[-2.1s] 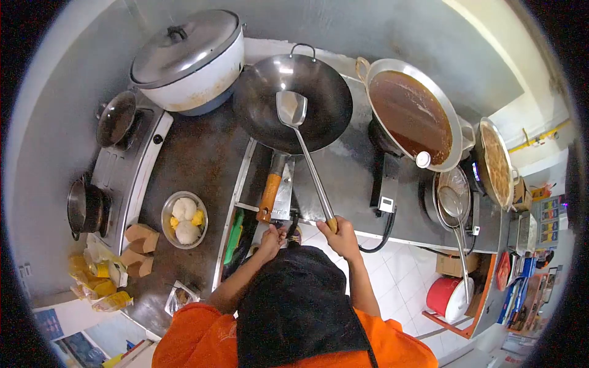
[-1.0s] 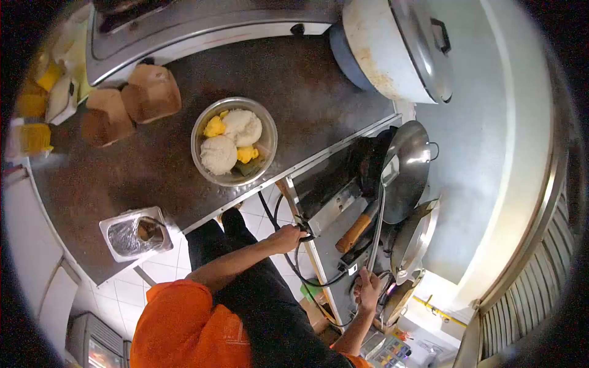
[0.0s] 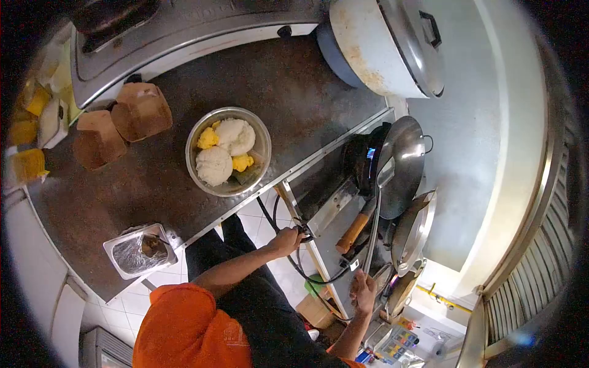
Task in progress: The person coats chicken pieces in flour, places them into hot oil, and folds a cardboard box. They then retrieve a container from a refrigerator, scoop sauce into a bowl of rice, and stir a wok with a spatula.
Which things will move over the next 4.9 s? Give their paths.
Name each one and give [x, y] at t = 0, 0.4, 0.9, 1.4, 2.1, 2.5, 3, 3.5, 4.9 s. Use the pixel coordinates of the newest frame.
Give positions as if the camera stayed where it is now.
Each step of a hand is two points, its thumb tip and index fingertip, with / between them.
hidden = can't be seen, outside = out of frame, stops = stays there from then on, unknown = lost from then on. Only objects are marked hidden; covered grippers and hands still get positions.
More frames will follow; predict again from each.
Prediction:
black wok with wooden handle: [401, 167] [401, 167] [401, 167] [401, 167] [401, 180] [399, 174] stops
long metal spatula with wooden grip: [376, 215] [376, 214] [377, 215] [377, 215] [443, 269] [419, 266] [413, 263] [417, 264] [441, 237]
left hand: [302, 235]/[294, 238] [302, 234]/[296, 235] [303, 235]/[300, 239] [304, 232]/[299, 240] [373, 253]/[367, 249] [359, 241]/[354, 239] [358, 238]/[355, 237] [358, 238]/[354, 238] [368, 242]/[362, 240]
right hand: [363, 270]/[358, 281] [362, 271]/[358, 278] [362, 272]/[359, 284] [364, 271]/[357, 281] [422, 300]/[416, 305] [404, 295]/[400, 296] [400, 291]/[395, 293] [404, 293]/[398, 297] [425, 277]/[426, 276]

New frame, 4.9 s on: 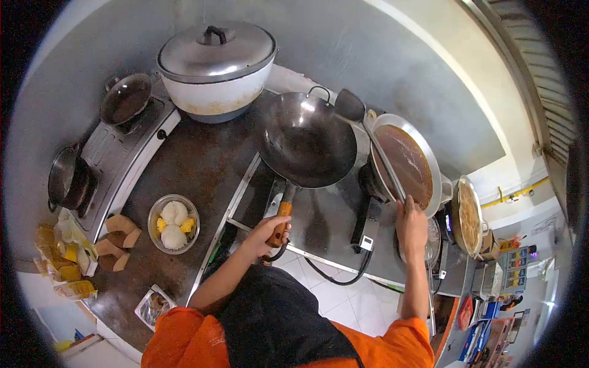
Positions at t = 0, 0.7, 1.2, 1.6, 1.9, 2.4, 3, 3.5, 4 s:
black wok with wooden handle: [307, 140] [305, 141] [301, 143] [304, 139] [305, 140] [305, 147] [305, 138] [302, 130] [302, 130]
long metal spatula with wooden grip: [377, 147] [326, 149] [357, 170] [356, 171] [354, 164] [352, 150] [366, 165] [350, 156] [325, 144]
left hand: [288, 219]/[289, 220] [297, 221]/[295, 224] [311, 224]/[308, 228] [305, 221]/[301, 224] [303, 220]/[301, 224] [299, 220]/[299, 225] [298, 226]/[294, 225] [290, 216]/[281, 214] [292, 216]/[282, 214]
right hand: [403, 203]/[408, 201] [358, 182]/[361, 191] [397, 186]/[398, 181] [381, 169]/[391, 175] [384, 159]/[411, 167] [383, 152]/[397, 147] [404, 157]/[431, 158] [379, 153]/[406, 160] [366, 168]/[373, 168]

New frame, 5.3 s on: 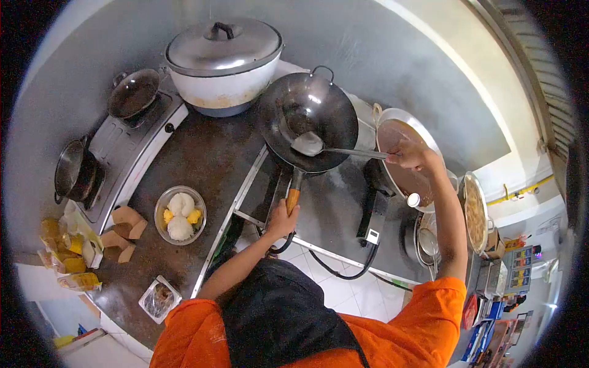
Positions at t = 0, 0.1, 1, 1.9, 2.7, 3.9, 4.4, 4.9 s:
black wok with wooden handle: [308, 122] [308, 122] [308, 123] [318, 142] [330, 145] [318, 128] stops
long metal spatula with wooden grip: [348, 152] [344, 147] [350, 146] [360, 152] [339, 135] [361, 139] [345, 122] [340, 125]
left hand: [297, 207]/[290, 205] [298, 206]/[290, 204] [298, 207]/[291, 208] [336, 217]/[334, 220] [337, 219]/[341, 221] [278, 214]/[276, 205] [238, 178]/[235, 169] [230, 170]/[225, 162]
right hand: [389, 160]/[394, 163] [386, 156]/[389, 157] [390, 149]/[392, 146] [392, 133]/[414, 140] [371, 133]/[387, 142] [388, 126]/[404, 127] [390, 118]/[388, 115] [387, 121]/[383, 118]

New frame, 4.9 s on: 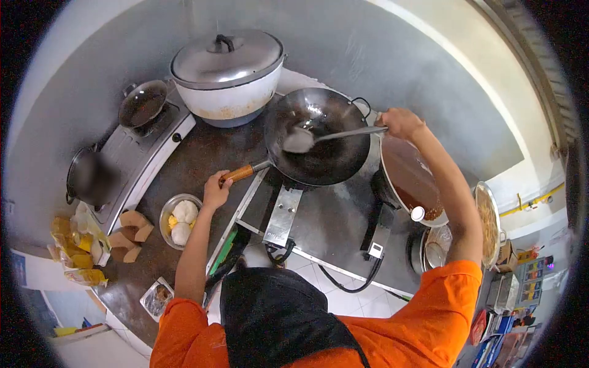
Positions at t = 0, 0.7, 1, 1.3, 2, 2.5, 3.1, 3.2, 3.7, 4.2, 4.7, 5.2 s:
black wok with wooden handle: [318, 136] [317, 136] [317, 136] [318, 136] [319, 146] [313, 150] [309, 148] [315, 149] [311, 142] stops
long metal spatula with wooden grip: [339, 135] [351, 144] [344, 146] [334, 138] [348, 155] [349, 155] [334, 157] [328, 143] [333, 150] [321, 181] [321, 187] [321, 187]
left hand: [229, 181]/[226, 173] [230, 180]/[228, 173] [230, 180]/[227, 172] [230, 180]/[226, 173] [279, 233]/[275, 228] [326, 220]/[323, 230] [337, 220]/[337, 235] [334, 221]/[332, 234] [295, 223]/[300, 229] [281, 234]/[288, 238] [261, 237]/[269, 248] [251, 276]/[247, 276]
right hand: [388, 130]/[384, 128] [399, 132]/[389, 125] [388, 135]/[381, 128] [380, 138]/[380, 133] [394, 137]/[395, 137] [388, 144]/[391, 142] [375, 156]/[384, 154] [363, 153]/[366, 151] [360, 173]/[360, 168] [330, 226]/[345, 210] [356, 290]/[352, 289] [453, 302]/[455, 301]

